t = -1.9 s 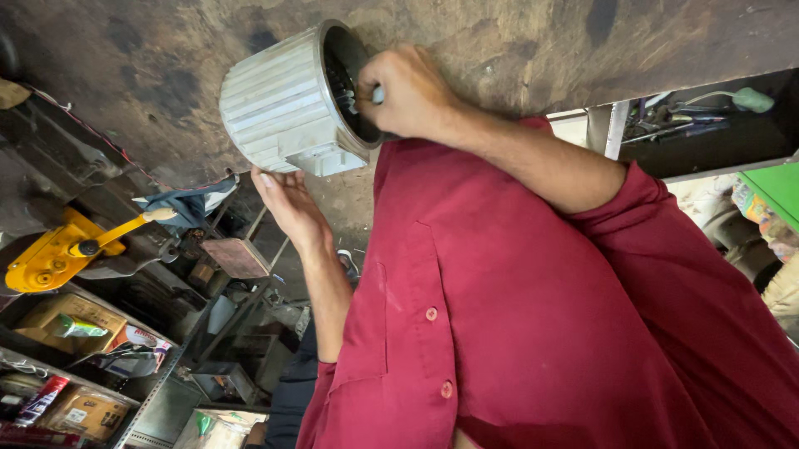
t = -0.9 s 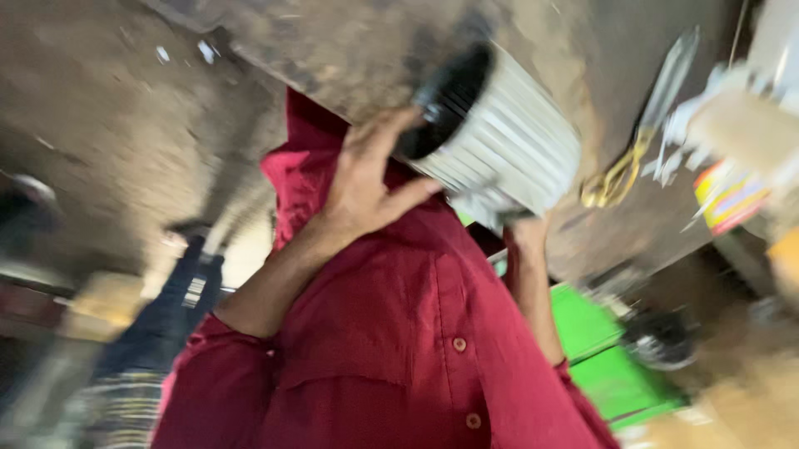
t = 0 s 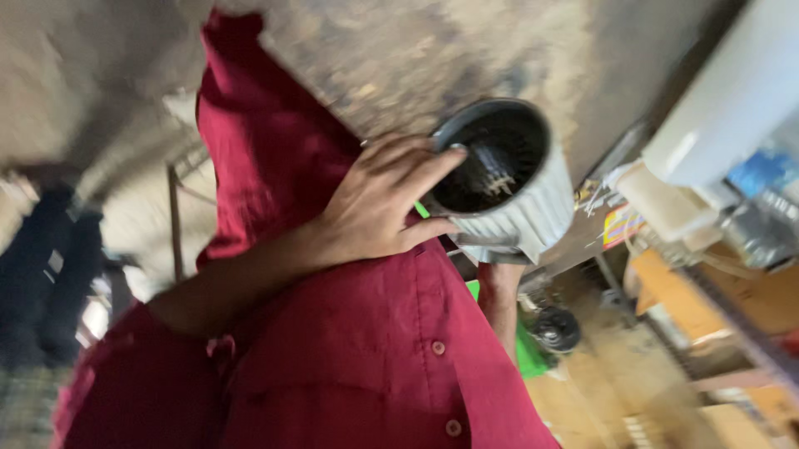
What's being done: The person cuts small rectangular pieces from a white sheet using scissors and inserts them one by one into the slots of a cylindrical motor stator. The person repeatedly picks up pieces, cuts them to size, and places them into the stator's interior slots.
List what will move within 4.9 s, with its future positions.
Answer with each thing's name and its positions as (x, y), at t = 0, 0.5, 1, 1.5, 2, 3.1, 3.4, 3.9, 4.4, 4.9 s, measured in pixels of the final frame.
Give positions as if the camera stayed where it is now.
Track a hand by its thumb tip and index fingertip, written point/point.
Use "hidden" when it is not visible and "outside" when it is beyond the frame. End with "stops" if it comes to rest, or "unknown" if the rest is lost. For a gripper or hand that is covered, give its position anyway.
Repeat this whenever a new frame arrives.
ribbed silver motor stator: (502, 181) (503, 210) (511, 241) (503, 235) (508, 229) (505, 237) (505, 237) (465, 202) (401, 170) (403, 167)
bunch of white insulation pieces: hidden (593, 167) (593, 167) (613, 183) (547, 189) (556, 232) stops
small white insulation piece: hidden hidden hidden hidden (600, 203) (493, 322) (505, 273) (479, 239) (469, 230) (476, 238)
left hand: (451, 231)/(454, 151) (490, 248)/(507, 187) (499, 270)/(517, 218) (487, 255)/(520, 215) (489, 248)/(523, 206) (482, 326)/(490, 325) (475, 336)/(484, 296) (424, 238)/(403, 180) (357, 214)/(338, 168) (358, 213)/(340, 164)
right hand: (499, 223)/(508, 201) (642, 186)/(666, 216) (694, 154)/(725, 162) (631, 191)/(675, 192) (600, 204)/(621, 197) (472, 321)/(483, 317) (496, 274)/(502, 270) (469, 244)/(473, 241) (464, 232)/(466, 230) (474, 243)/(476, 240)

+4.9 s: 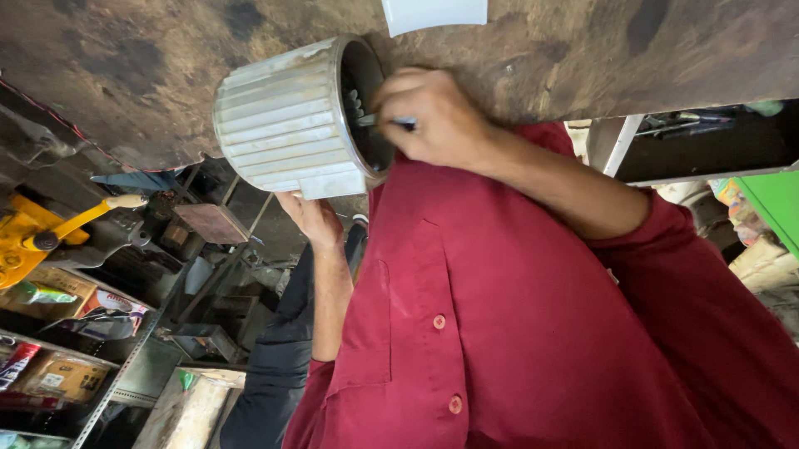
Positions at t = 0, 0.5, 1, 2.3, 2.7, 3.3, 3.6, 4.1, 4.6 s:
ribbed silver motor stator: (300, 118) (308, 119) (302, 122) (312, 105) (315, 113) (313, 122) (321, 131) (319, 117) (256, 171)
small white insulation piece: hidden hidden hidden (420, 109) (410, 113) (405, 118) (395, 121) hidden hidden
left hand: (306, 182)/(275, 159) (314, 178)/(286, 155) (318, 179)/(291, 154) (309, 172)/(279, 145) (318, 176)/(286, 156) (323, 185)/(283, 166) (323, 191)/(291, 170) (313, 187)/(290, 159) (321, 210)/(253, 171)
right hand: (387, 128)/(383, 122) (388, 139)/(386, 128) (388, 126)/(380, 98) (409, 132)/(409, 110) (401, 126)/(402, 120) (392, 123)/(392, 119) (409, 125)/(410, 113) (407, 125)/(401, 116) (483, 114)/(495, 60)

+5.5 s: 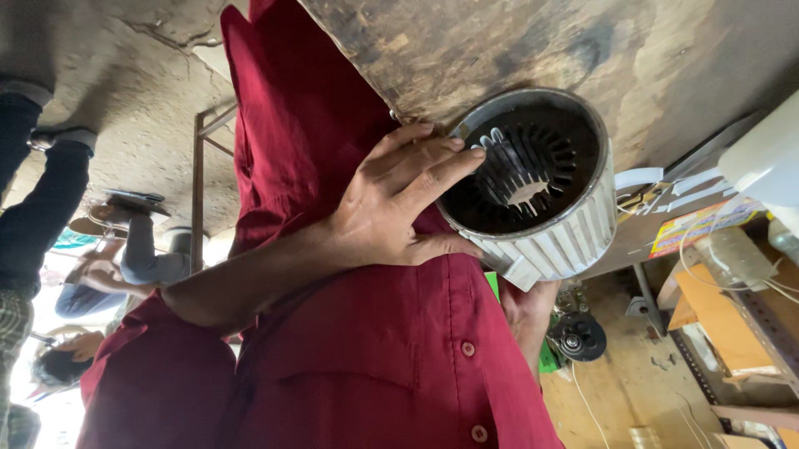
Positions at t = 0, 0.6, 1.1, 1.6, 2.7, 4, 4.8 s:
brass-handled scissors: (622, 214) (622, 214) (622, 214) (622, 214) (623, 207) (568, 357) (553, 349)
small white insulation piece: hidden hidden hidden (606, 246) (640, 313) (647, 365) (635, 360)
left hand: (481, 256)/(478, 155) (488, 259)/(495, 151) (490, 246)/(509, 154) (535, 301)/(584, 304) (647, 319)/(678, 302) (655, 379)/(661, 362) (644, 375)/(651, 358)
right hand: (547, 252)/(540, 231) (543, 254)/(539, 238) (509, 210)/(507, 189) (599, 267)/(605, 265) (592, 239)/(588, 246) (588, 437)/(525, 369) (560, 405)/(521, 369)

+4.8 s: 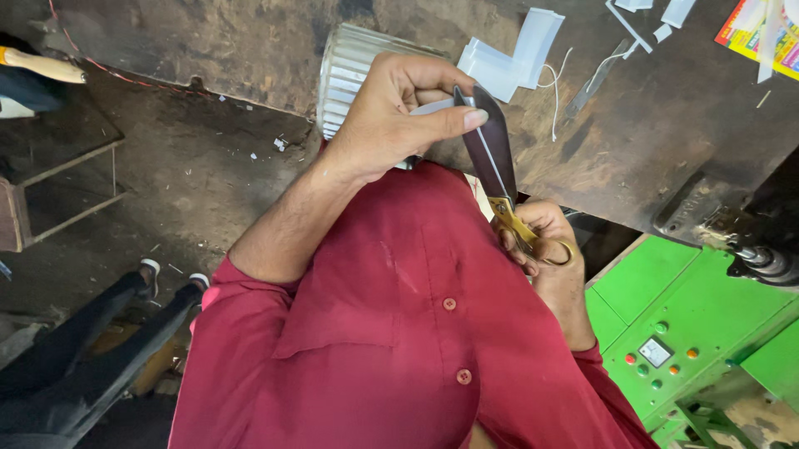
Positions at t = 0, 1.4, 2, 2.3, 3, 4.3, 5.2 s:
ribbed silver motor stator: (360, 85) (360, 85) (360, 85) (360, 85) (360, 85) (413, 127) (377, 114)
brass-handled scissors: (499, 197) (595, 97) stops
small white insulation piece: (437, 107) (470, 212) (438, 178) (449, 146) (434, 152) hidden hidden
left hand: (473, 116)/(476, 102) (464, 204)/(452, 208) (426, 182)/(424, 174) (393, 196)/(349, 129) (310, 158)/(285, 130) (353, 173)/(315, 111) (346, 167)/(309, 110)
right hand: (533, 241)/(506, 246) (469, 241)/(473, 202) (432, 193)/(441, 181) (435, 149)/(440, 143) (426, 155)/(429, 151) (499, 185)/(503, 167) (472, 171)/(479, 160)

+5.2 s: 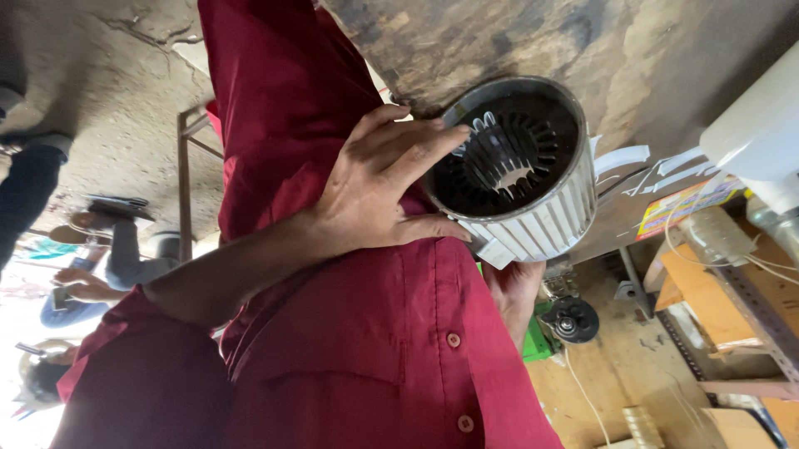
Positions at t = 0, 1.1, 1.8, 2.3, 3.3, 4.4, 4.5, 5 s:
ribbed silver motor stator: (512, 168) (548, 168) (548, 168) (548, 168) (508, 190) (508, 196) stops
small white insulation piece: hidden hidden (552, 311) (531, 286) (565, 204) (498, 219) (511, 230) hidden
left hand: (465, 241)/(461, 131) (509, 239)/(541, 211) (543, 316)/(557, 321) (515, 309)/(531, 285) (461, 259)/(511, 237) (454, 260)/(511, 256) (454, 262)/(509, 255) (464, 285)/(436, 194)
right hand: (517, 235)/(513, 208) (583, 178)/(610, 167) (533, 322)/(548, 302) (523, 290)/(532, 286) (556, 213)/(561, 211) (491, 221)/(492, 219) (501, 234)/(507, 229) (520, 241)/(526, 232)

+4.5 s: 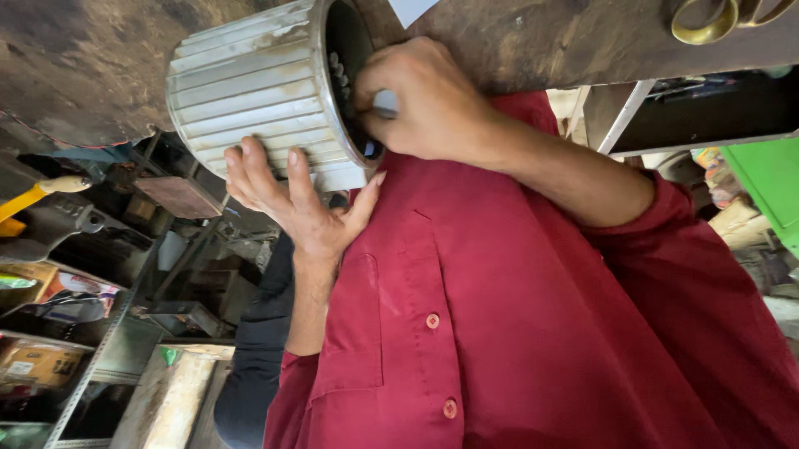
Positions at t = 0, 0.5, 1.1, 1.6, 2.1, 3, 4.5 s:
ribbed silver motor stator: (275, 90) (280, 92) (281, 124) (387, 64) (189, 130) (249, 67) (240, 43)
small white insulation piece: (411, 11) (411, 11) (411, 11) (411, 11) (411, 11) (411, 11) (384, 194)
left hand: (378, 174)/(294, 154) (272, 208)/(175, 158) (300, 202)/(216, 142) (290, 199)/(205, 134) (267, 211)/(122, 133) (360, 121)/(248, 74) (362, 181)/(346, 165)
right hand: (367, 119)/(367, 108) (396, 108)/(396, 92) (562, 127)/(568, 92) (520, 127)/(532, 84) outside (353, 99)/(336, 20) (380, 190)/(384, 175)

